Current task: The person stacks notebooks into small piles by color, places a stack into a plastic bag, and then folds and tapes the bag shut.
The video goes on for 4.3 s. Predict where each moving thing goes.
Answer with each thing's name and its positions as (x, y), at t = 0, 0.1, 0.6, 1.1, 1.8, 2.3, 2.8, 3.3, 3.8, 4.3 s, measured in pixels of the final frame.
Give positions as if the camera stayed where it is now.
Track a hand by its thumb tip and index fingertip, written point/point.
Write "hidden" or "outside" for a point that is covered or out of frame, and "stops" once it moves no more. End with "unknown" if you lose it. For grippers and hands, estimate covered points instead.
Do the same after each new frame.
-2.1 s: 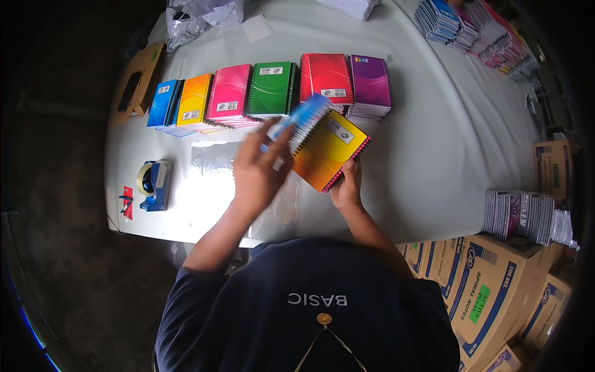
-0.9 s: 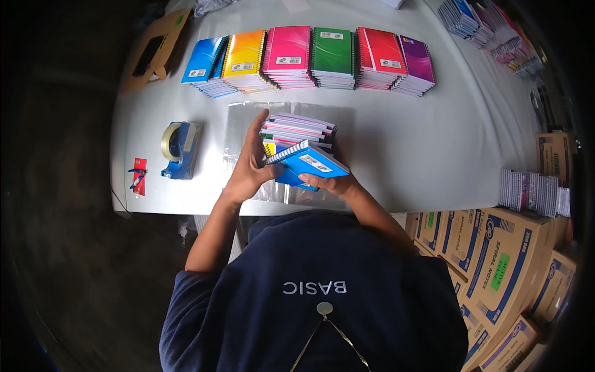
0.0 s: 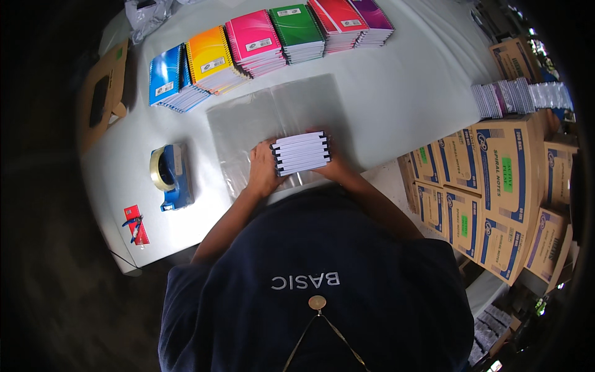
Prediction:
stack of spiral notebooks with blue top cover: (301, 153) (297, 151) (274, 130) (287, 150) (293, 153) (273, 132) (274, 131) (276, 131) stops
left hand: (289, 169)/(282, 143) (290, 172)/(280, 146) (287, 153)/(279, 147) (282, 169)/(266, 142) (288, 167)/(277, 142) (283, 147)/(276, 156) (282, 147)/(274, 154) (249, 123)/(237, 114) (264, 132)/(255, 116) (239, 150)/(216, 145)
right hand: (300, 163)/(308, 133) (298, 167)/(304, 132) (283, 140)/(297, 134) (293, 161)/(295, 131) (293, 164)/(297, 129) (280, 137)/(298, 146) (278, 137)/(307, 147) (294, 115)/(303, 100) (289, 127)/(293, 106) (331, 126)/(337, 113)

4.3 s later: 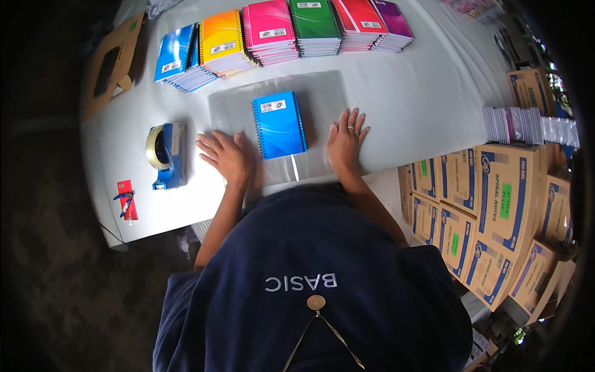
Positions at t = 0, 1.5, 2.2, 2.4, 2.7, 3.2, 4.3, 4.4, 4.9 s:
left hand: (240, 135)/(218, 128) (237, 139)/(237, 148) (233, 119)/(236, 134) (224, 131)/(217, 132) (249, 125)/(244, 107) (261, 172)/(262, 168) (225, 164)/(231, 169) (223, 156)/(230, 162) (229, 141)/(229, 136)
right hand: (336, 125)/(344, 112) (311, 172)/(314, 157) (252, 151)/(254, 150) (259, 147)/(262, 145) (256, 160)/(260, 153) (245, 166)/(245, 151) (326, 154)/(319, 162) (324, 162)/(320, 162) (345, 137)/(339, 129)

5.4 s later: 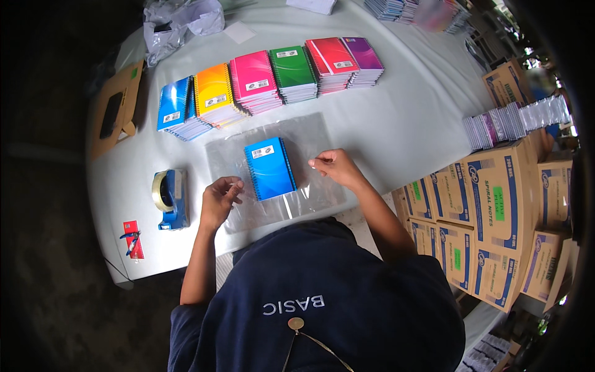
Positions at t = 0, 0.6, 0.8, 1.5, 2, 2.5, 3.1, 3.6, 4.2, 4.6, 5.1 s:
stack of spiral notebooks with blue top cover: (270, 168) (269, 169) (269, 170) (269, 169) (272, 169) (271, 167) (270, 168) (264, 168) (263, 169) (266, 164) (262, 153)
clear plastic wrapping bag: (273, 172) (269, 174) (270, 173) (270, 173) (274, 174) (273, 173) (273, 174) (267, 173) (265, 176) (268, 170) (262, 156)
left hand: (241, 181)/(242, 182) (275, 182)/(272, 176) (278, 186)/(269, 152) (261, 170)/(256, 148) (256, 177)/(250, 143) (267, 207)/(273, 192) (184, 206)/(174, 194) (162, 219)/(170, 221) (257, 160)/(253, 168) (254, 163)/(237, 147) (252, 164)/(234, 148)
right hand: (310, 162)/(313, 164) (275, 173)/(283, 178) (273, 176)/(280, 177) (270, 175)/(277, 175) (271, 175)/(277, 175) (274, 174)/(281, 176) (277, 179)/(278, 181) (272, 183)/(259, 149) (270, 186)/(255, 146) (272, 161)/(299, 127) (269, 146)/(275, 124)

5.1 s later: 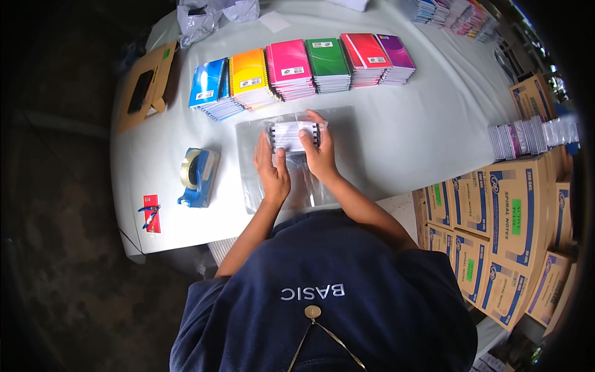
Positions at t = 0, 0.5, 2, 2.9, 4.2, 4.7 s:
blue tape dispenser: (197, 177) (197, 177) (199, 178) (195, 156) stops
left hand: (283, 149)/(266, 131) (309, 157)/(278, 119) (205, 206)/(186, 199) (178, 191)/(178, 195) (290, 158)/(269, 123) (248, 149)/(212, 115)
right hand: (301, 133)/(308, 112) (294, 152)/(304, 123) (297, 152)/(298, 134) (300, 145)/(300, 131) (295, 155)/(289, 120) (319, 137)/(308, 111)

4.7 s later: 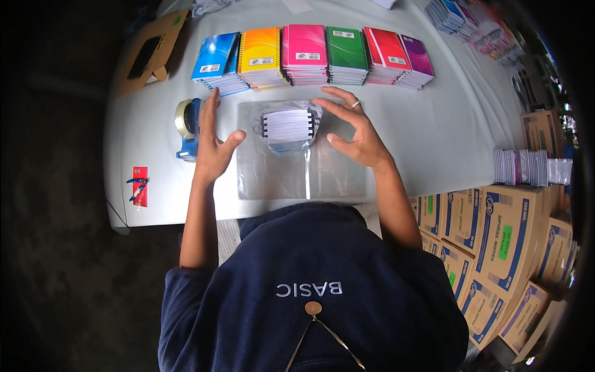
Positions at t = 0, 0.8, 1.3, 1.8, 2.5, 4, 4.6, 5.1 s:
stack of spiral notebooks with blue top cover: (288, 127) (289, 125) (288, 125) (288, 125) (286, 123) (280, 124) (400, 144) (526, 171)
clear plastic wrapping bag: (288, 128) (289, 125) (288, 126) (288, 126) (287, 126) (280, 127) (399, 145) (526, 171)
left hand: (250, 131)/(216, 89) (287, 145)/(277, 126) (296, 143)/(257, 99) (288, 124)/(289, 117) (182, 138)/(187, 146) (261, 154)/(255, 157) (277, 142)/(275, 145) (348, 137)/(340, 139)
right hand: (328, 129)/(321, 100) (295, 115)/(303, 106) (288, 150)/(285, 126) (293, 139)/(293, 122) (294, 135)/(300, 119) (283, 138)/(280, 107) (418, 164)/(426, 138) (517, 177)/(525, 167)

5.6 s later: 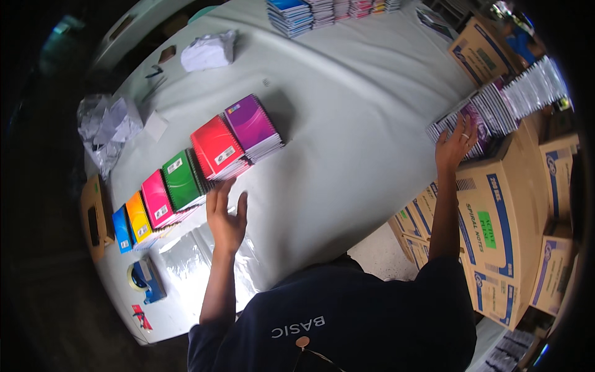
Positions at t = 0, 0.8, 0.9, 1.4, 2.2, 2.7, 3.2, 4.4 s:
bunch of assorted color spiral notebooks: hidden (304, 159) (309, 163) (288, 181) (277, 185) (276, 186) (258, 211) (256, 236)
green spiral notebook: (183, 179) (183, 179) (183, 179) (183, 179) (183, 179) (183, 179) (230, 205) (244, 203)
left hand: (243, 194)/(233, 178) (252, 146)/(244, 132) (241, 141)/(239, 132) (236, 149)/(222, 135) (224, 175)/(215, 157) (212, 193)/(199, 176) (206, 223)/(202, 213) (205, 233)/(208, 213)
right hand: (445, 128)/(458, 113) (311, 151)/(302, 148) (318, 153)/(307, 151) (293, 186)/(285, 175) (287, 177)/(274, 173) (284, 177)/(274, 172) (271, 174)/(250, 188) (254, 223)/(245, 220)

